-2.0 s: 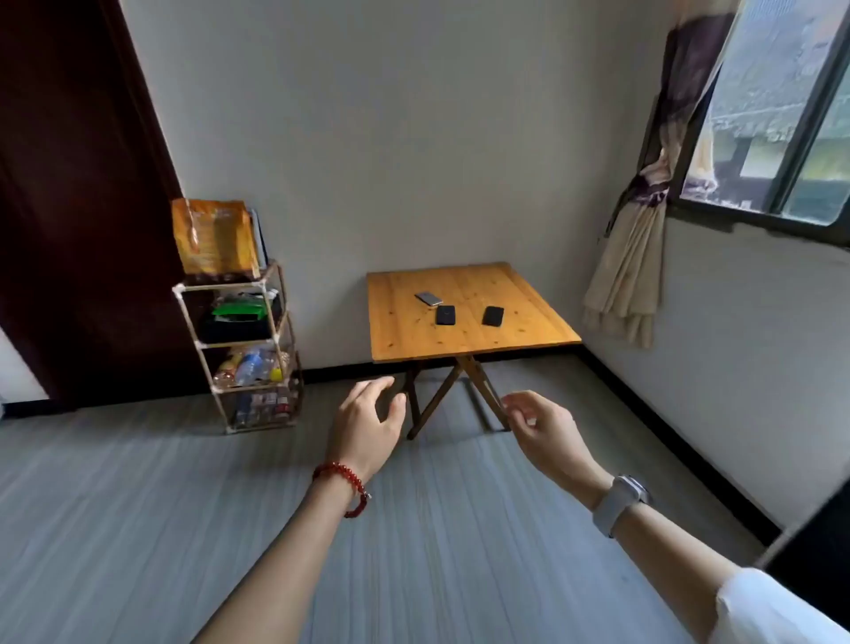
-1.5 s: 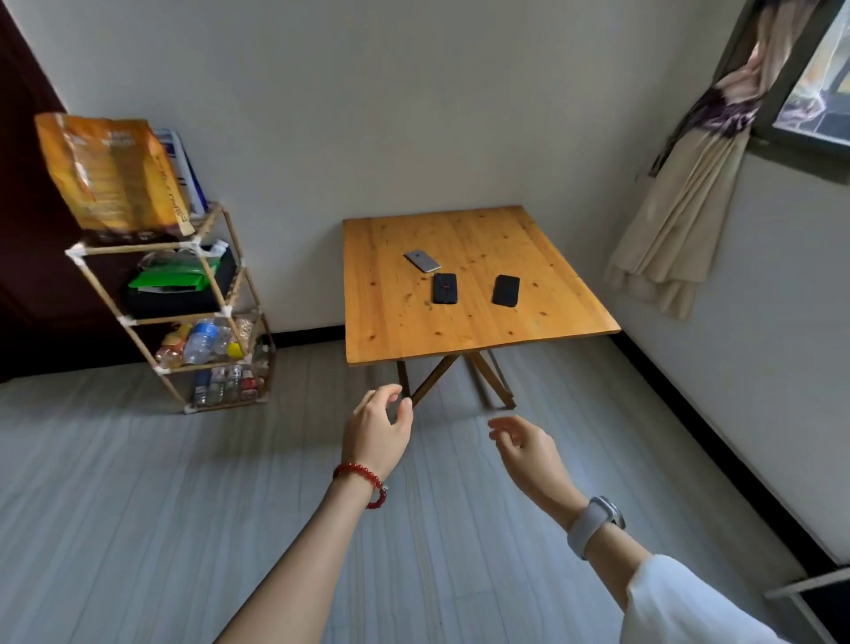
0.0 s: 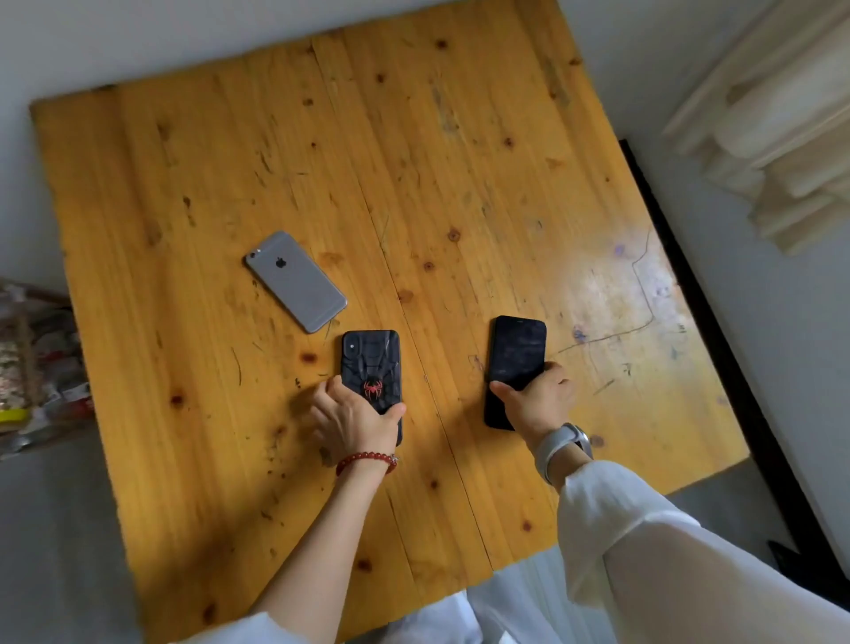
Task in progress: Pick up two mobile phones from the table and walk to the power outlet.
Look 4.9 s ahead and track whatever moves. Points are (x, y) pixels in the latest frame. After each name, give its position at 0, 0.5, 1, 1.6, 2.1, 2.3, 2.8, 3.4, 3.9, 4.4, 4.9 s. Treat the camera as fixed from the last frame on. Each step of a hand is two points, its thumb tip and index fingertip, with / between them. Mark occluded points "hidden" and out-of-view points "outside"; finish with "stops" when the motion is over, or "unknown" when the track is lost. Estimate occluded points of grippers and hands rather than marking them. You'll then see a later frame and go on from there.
black phone with spider case: (372, 384) (389, 378) (459, 414) outside outside outside hidden hidden hidden hidden outside
blue phone: (515, 372) (488, 383) (557, 452) outside outside outside outside hidden hidden hidden outside
left hand: (401, 406)/(334, 378) (412, 406)/(357, 361) (457, 412)/(444, 384) outside outside outside unknown
right hand: (494, 382)/(544, 371) (468, 391)/(517, 378) (571, 450)/(576, 438) outside outside outside unknown

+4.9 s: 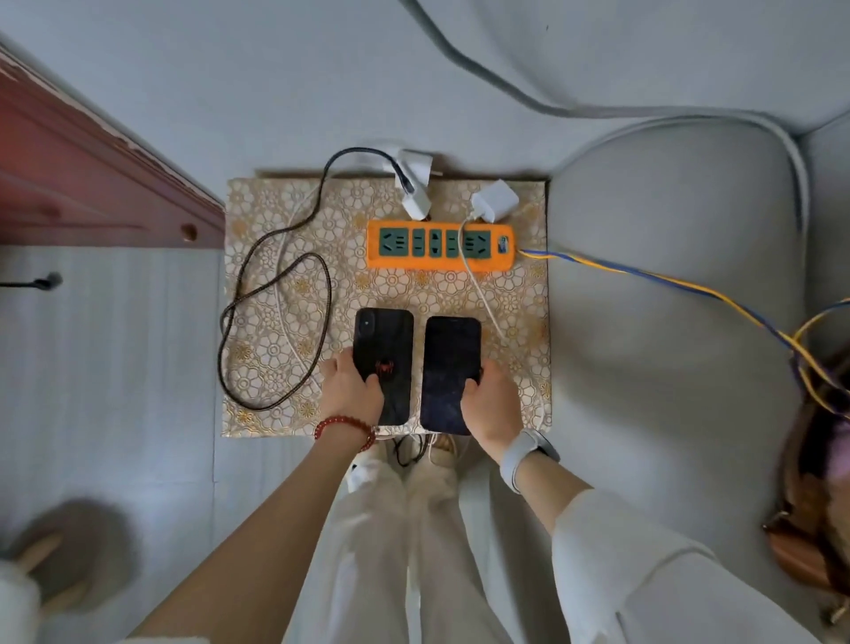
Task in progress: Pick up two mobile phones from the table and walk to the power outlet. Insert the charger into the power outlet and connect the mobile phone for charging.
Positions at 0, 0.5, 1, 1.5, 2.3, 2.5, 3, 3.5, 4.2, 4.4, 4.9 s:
blue phone: (452, 374) (450, 371) (453, 370) (440, 354) (448, 363) stops
white charger adapter: (494, 202) (494, 202) (490, 204) (512, 242) (480, 237) stops
white charging cable: (497, 329) (497, 329) (497, 329) (538, 350) (526, 359) (522, 360) (526, 372) (526, 372) (458, 391) (398, 428) (429, 377)
left hand: (371, 376)/(353, 352) (437, 366)/(413, 310) (489, 380)/(414, 323) (455, 375)/(435, 321) (446, 369)/(418, 330) (433, 359)/(416, 317) (409, 370)/(400, 315) (399, 360)/(389, 325) (438, 430)/(459, 455) (353, 371)/(381, 387) (379, 437)/(386, 422)
right hand: (473, 377)/(470, 369) (495, 280)/(486, 267) (511, 204)/(487, 181) (525, 263)/(504, 221) (489, 257)/(475, 211) (484, 256)/(468, 209) (479, 239)/(463, 214) (500, 248)/(494, 215) (497, 361)/(474, 358) (413, 451)/(390, 442) (453, 413)/(425, 412)

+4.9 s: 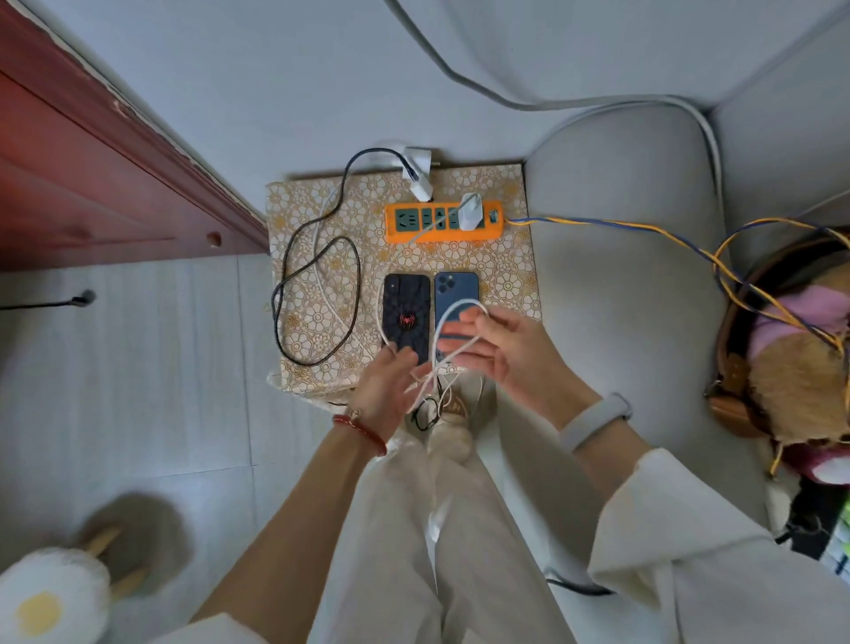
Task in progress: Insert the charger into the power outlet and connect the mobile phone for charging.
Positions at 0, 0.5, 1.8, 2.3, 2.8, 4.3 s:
blue phone: (458, 316) (458, 316) (458, 316) (458, 316) (458, 316) (410, 312)
white charging cable: (449, 316) (415, 311) (505, 397) (437, 395) (503, 393) (521, 364)
left hand: (421, 352)/(423, 346) (394, 350)/(411, 364) (478, 433)/(465, 401) (379, 364)/(382, 358) (454, 338)/(437, 317) (405, 326)/(402, 320)
right hand: (474, 321)/(455, 321) (468, 295)/(446, 303) (595, 338)/(582, 335) (435, 349)/(429, 339) (502, 327)/(499, 340) (447, 360)/(444, 370)

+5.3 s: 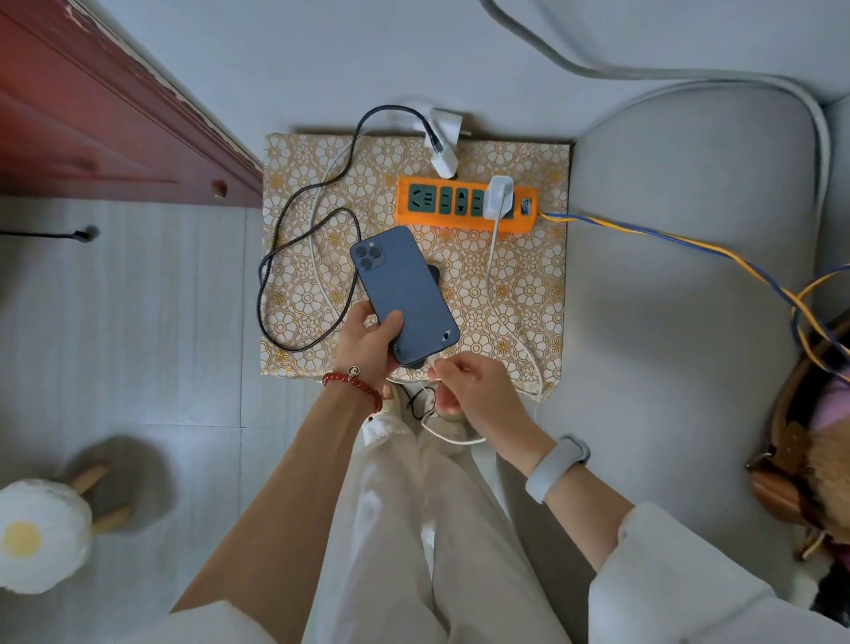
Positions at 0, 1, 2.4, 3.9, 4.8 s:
blue phone: (405, 295) (515, 320) (510, 314) stops
white charger adapter: (444, 129) (444, 129) (444, 129) (389, 146) (473, 190)
white charging cable: (531, 388) (557, 381) (441, 415) stops
long white charging cable: (323, 285) (323, 285) (330, 302) (299, 160) (337, 213)
left hand: (399, 313)/(394, 305) (498, 335)/(495, 323) (329, 205)/(318, 165) (320, 131)/(330, 138) (323, 213)/(329, 215)
right hand: (439, 361)/(430, 383) (599, 305)/(595, 305) (425, 235)/(416, 224) (373, 122)/(372, 124) (476, 146)/(482, 162)

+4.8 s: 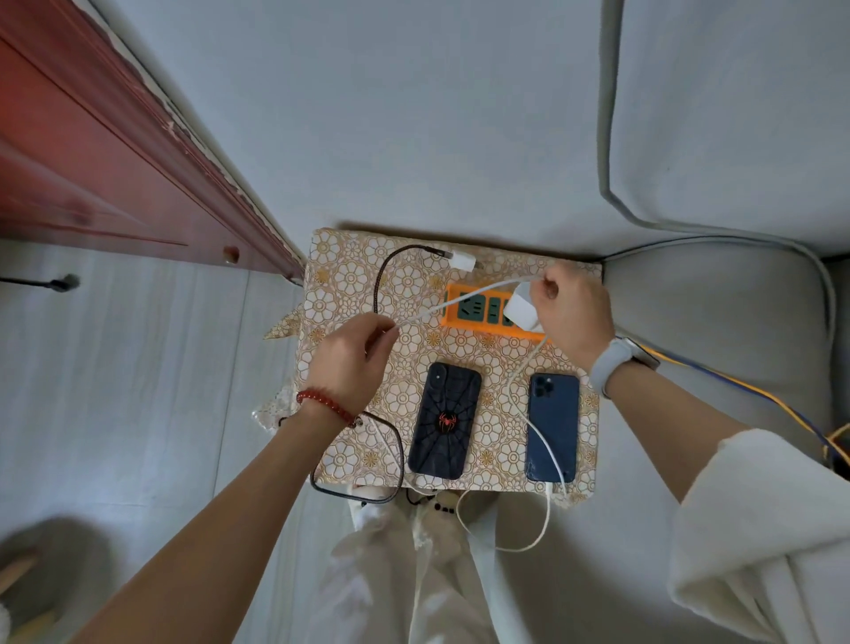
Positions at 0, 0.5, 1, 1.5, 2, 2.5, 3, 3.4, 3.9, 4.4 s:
long white charging cable: (398, 324) (422, 307) (414, 306) (408, 307) (377, 339) (377, 402) (400, 407) (379, 403) (478, 439) (409, 441)
left hand: (392, 328)/(394, 329) (417, 308)/(419, 310) (409, 308)/(411, 309) (402, 308)/(404, 309) (372, 362)/(360, 335) (376, 419)/(377, 409) (395, 428)/(397, 432) (383, 411)/(386, 420) (385, 420)/(395, 384) (369, 406)/(400, 425)
right hand: (541, 274)/(542, 286) (554, 275)/(561, 284) (544, 282)/(548, 288) (527, 309)/(531, 304) (527, 306)/(528, 297) (405, 395)/(402, 377) (403, 383)/(402, 397) (446, 388)/(424, 369) (474, 417)/(453, 428) (421, 537)/(393, 512)

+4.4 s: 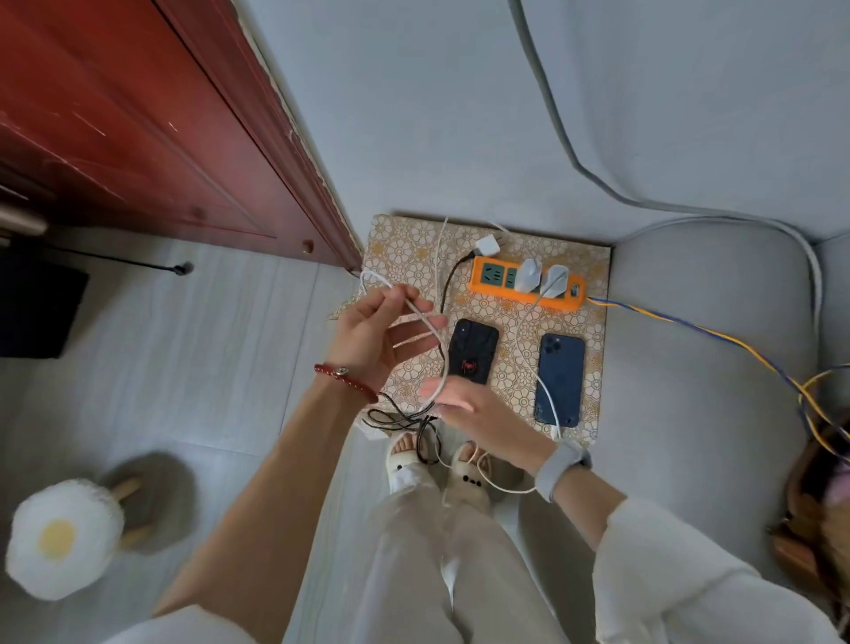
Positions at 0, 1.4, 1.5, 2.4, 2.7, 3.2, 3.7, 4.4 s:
long white charging cable: (428, 325) (400, 449) (409, 494) (431, 487) (453, 501) (463, 462) (370, 393) (371, 387)
left hand: (402, 290)/(419, 297) (308, 411)/(330, 408) (325, 428)/(337, 429) (415, 492)/(434, 489) (424, 417)/(431, 413) (490, 379)/(454, 336) (490, 350)/(458, 351) (472, 343)/(446, 356)
right hand: (434, 406)/(416, 393) (530, 354)/(511, 358) (486, 369)/(474, 377) (483, 372)/(477, 376) (519, 416)/(503, 408) (530, 406)/(510, 404) (509, 414)/(499, 429) (498, 408)/(505, 439)

